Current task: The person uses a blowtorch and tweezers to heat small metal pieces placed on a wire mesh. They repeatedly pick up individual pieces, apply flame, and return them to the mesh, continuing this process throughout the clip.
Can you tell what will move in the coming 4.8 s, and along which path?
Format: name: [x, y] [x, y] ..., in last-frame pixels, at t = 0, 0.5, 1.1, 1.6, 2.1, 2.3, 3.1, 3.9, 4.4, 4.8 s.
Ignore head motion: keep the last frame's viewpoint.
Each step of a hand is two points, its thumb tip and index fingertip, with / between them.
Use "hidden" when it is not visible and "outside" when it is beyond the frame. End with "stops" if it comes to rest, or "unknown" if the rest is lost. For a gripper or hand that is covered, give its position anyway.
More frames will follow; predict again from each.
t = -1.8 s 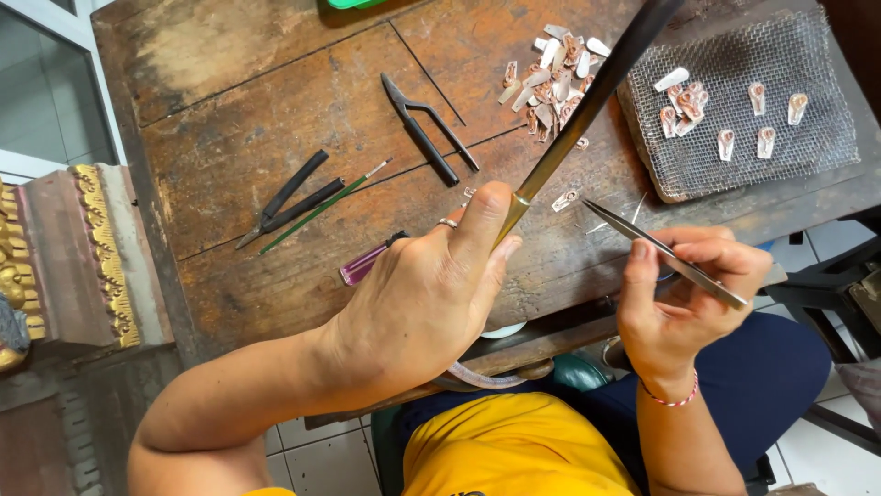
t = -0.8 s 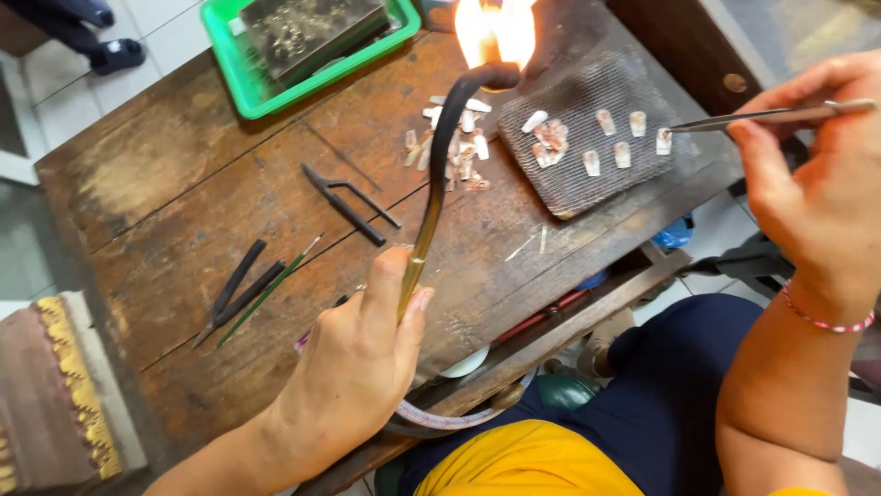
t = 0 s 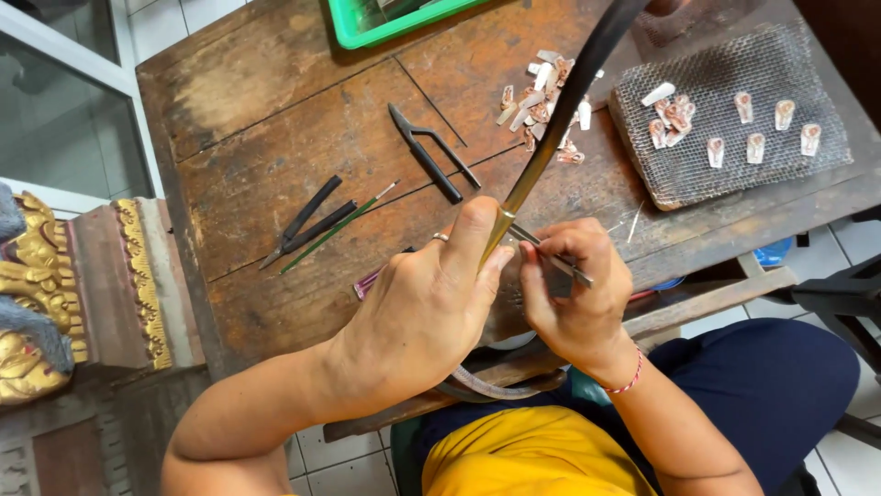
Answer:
metal tweezers: [548, 252] outside [851, 142] [771, 169] [670, 211] [638, 205] [647, 183] [650, 175] [739, 160] [649, 196]
small bunch of copper and silver tabs: [672, 120] [672, 120] [672, 120] [672, 120] [661, 114] [660, 114] [636, 94] [608, 101] [593, 139] [593, 139]
plain silver tab: [658, 94] [658, 94] [658, 94] [658, 94] [658, 94] [658, 94] [652, 89] [623, 90] hidden hidden
right hand: [526, 249]/[547, 250] [840, 191]/outside [804, 125]/outside [755, 149]/[764, 161] [669, 206]/[650, 201] [646, 209]/[618, 195] [662, 188]/[634, 170] [670, 186]/[635, 156] [734, 142]/[716, 142] [638, 178]/[631, 172]

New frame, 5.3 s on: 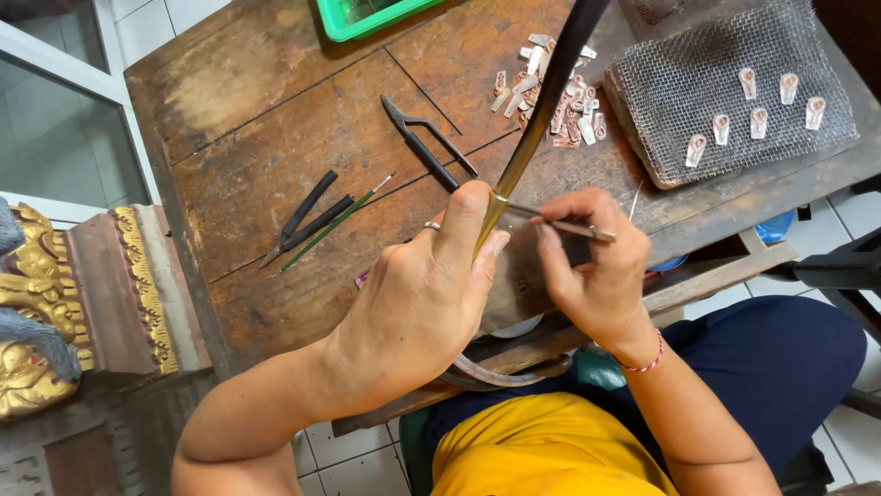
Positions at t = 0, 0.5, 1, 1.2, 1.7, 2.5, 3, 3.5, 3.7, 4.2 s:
brass blowtorch with curved black neck: [534, 132] [541, 128] [532, 139] [536, 139] [555, 151] [589, 156] [577, 176] [599, 176] [598, 169] [584, 155]
metal tweezers: [553, 222] [541, 219] [561, 218] [730, 193] [854, 61] [859, 199] [752, 261] [715, 277] [701, 281] [726, 270]
small silver tab with copper ornament: hidden hidden hidden [582, 187] [678, 115] stops
left hand: [501, 249]/[485, 193] [501, 251]/[488, 196] [500, 251]/[488, 197] [502, 252]/[490, 198] [514, 263]/[507, 211] [530, 273]/[526, 225] [518, 281]/[514, 234] [534, 284]/[531, 244] [534, 281]/[530, 239] [532, 273]/[522, 228]
right hand: [547, 223]/[548, 216] [531, 215]/[538, 213] [554, 223]/[558, 215] [694, 196]/[749, 175] [796, 74]/[857, 57] [846, 196]/[866, 198] [742, 249]/[736, 261] [730, 272]/[701, 274] [714, 285]/[687, 278] [728, 265]/[708, 264]

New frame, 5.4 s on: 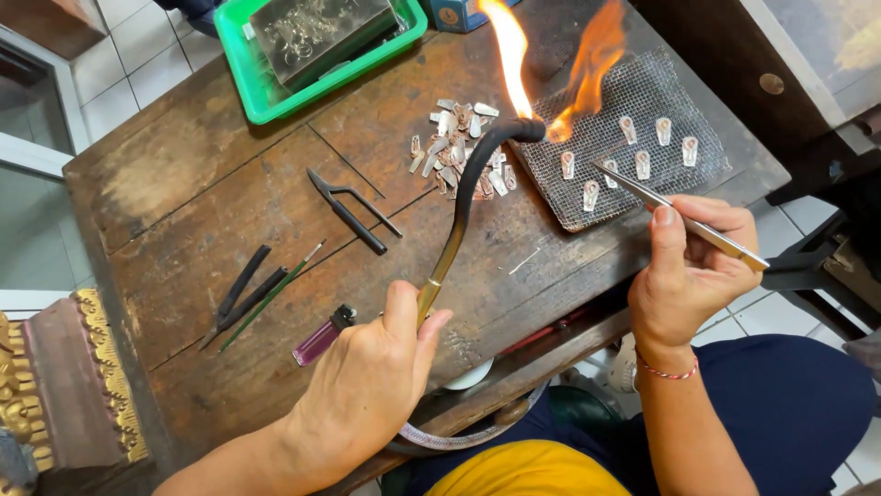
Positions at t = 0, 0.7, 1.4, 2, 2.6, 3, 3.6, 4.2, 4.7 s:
brass blowtorch with curved black neck: [460, 220] [479, 245] [477, 251] [474, 250] [469, 246] [464, 244] [459, 253] [474, 265] [432, 256]
metal tweezers: [680, 216] [680, 213] [673, 225] [678, 232] [682, 223] [673, 225] [684, 226] [685, 224] [693, 230]
left hand: [446, 323]/[412, 316] [452, 334]/[421, 327] [447, 347]/[418, 346] [444, 346]/[413, 340] [442, 343]/[410, 340] [440, 342]/[411, 334] [439, 350]/[407, 342] [447, 356]/[414, 349] [427, 349]/[394, 336]
right hand: [667, 202]/[676, 211] [668, 202]/[688, 211] [666, 214]/[688, 225] [669, 222]/[688, 235] [670, 212]/[694, 225] [662, 215]/[687, 228] [675, 216]/[702, 228] [677, 212]/[698, 227] [691, 222]/[710, 236]

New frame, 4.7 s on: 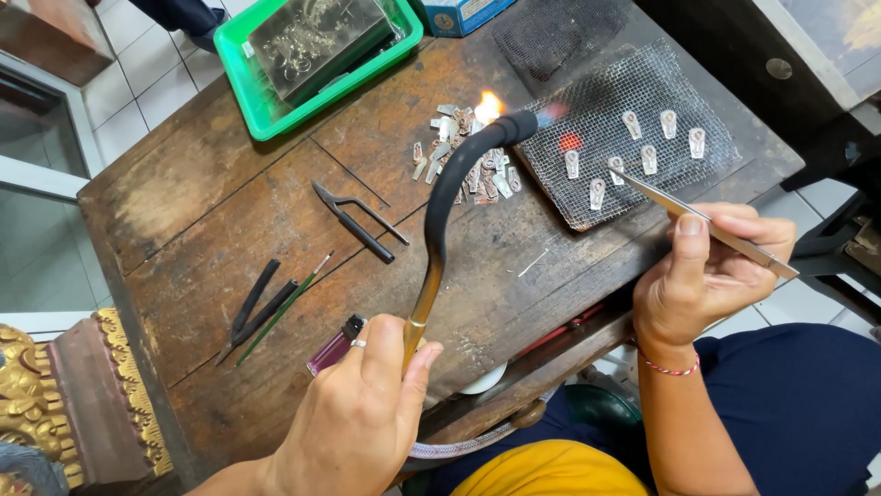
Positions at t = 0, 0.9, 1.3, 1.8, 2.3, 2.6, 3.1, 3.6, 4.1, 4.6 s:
brass blowtorch with curved black neck: [436, 262] [471, 256] [483, 264] [485, 260] [478, 253] [479, 255] [473, 246] [469, 246] [487, 258] [477, 250]
metal tweezers: [701, 222] [703, 220] [704, 222] [705, 222] [705, 221] [705, 222] [706, 221] [720, 220] [709, 221] [703, 221]
left hand: [436, 355]/[402, 344] [451, 354]/[419, 344] [457, 357]/[427, 349] [459, 354]/[430, 348] [458, 347]/[421, 343] [457, 347]/[419, 344] [459, 337]/[420, 331] [453, 340]/[416, 336] [465, 349]/[429, 344] [460, 343]/[424, 335]
right hand: [699, 214]/[719, 227] [699, 217]/[724, 227] [701, 220]/[726, 229] [700, 218]/[724, 228] [699, 219]/[722, 229] [700, 218]/[726, 226] [699, 220]/[721, 228] [714, 216]/[740, 228] [704, 218]/[729, 227] [699, 219]/[725, 227]

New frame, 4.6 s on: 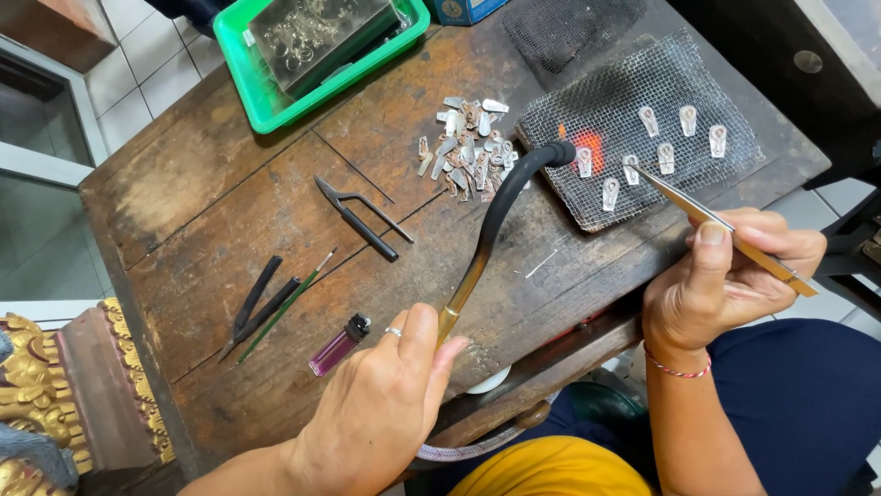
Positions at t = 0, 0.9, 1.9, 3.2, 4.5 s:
brass blowtorch with curved black neck: [482, 254] [489, 259] [464, 261] [453, 224] [507, 254]
metal tweezers: [721, 229] [698, 228] [723, 229] [725, 230] [746, 243]
left hand: [463, 349]/[427, 341] [464, 351]/[430, 348] [462, 351]/[422, 338] [457, 322]/[419, 314] [480, 354]/[449, 344]
right hand: [717, 226]/[744, 235] [687, 222]/[705, 233] [719, 229]/[745, 238] [720, 225]/[741, 240] [740, 235]/[763, 252]

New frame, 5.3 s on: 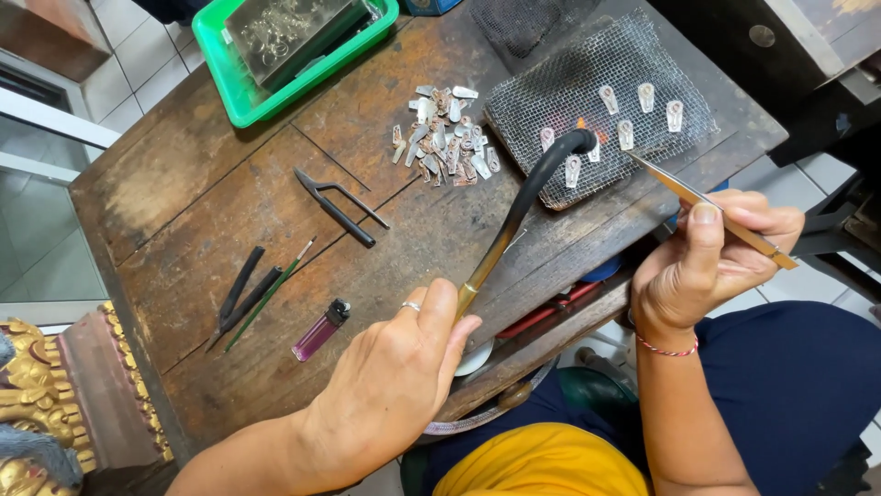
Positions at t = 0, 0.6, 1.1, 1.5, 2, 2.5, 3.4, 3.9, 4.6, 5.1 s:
brass blowtorch with curved black neck: [505, 234] [511, 233] [509, 231] [496, 228] [493, 226] [512, 240] [517, 245] [511, 238] [498, 226] [477, 213]
left hand: [474, 327]/[445, 315] [477, 327]/[448, 315] [473, 328]/[444, 315] [470, 324]/[439, 307] [468, 322]/[436, 308] [475, 334]/[446, 321] [478, 333]/[451, 325] [473, 331]/[444, 320] [467, 326]/[436, 311] [466, 314]/[427, 301]

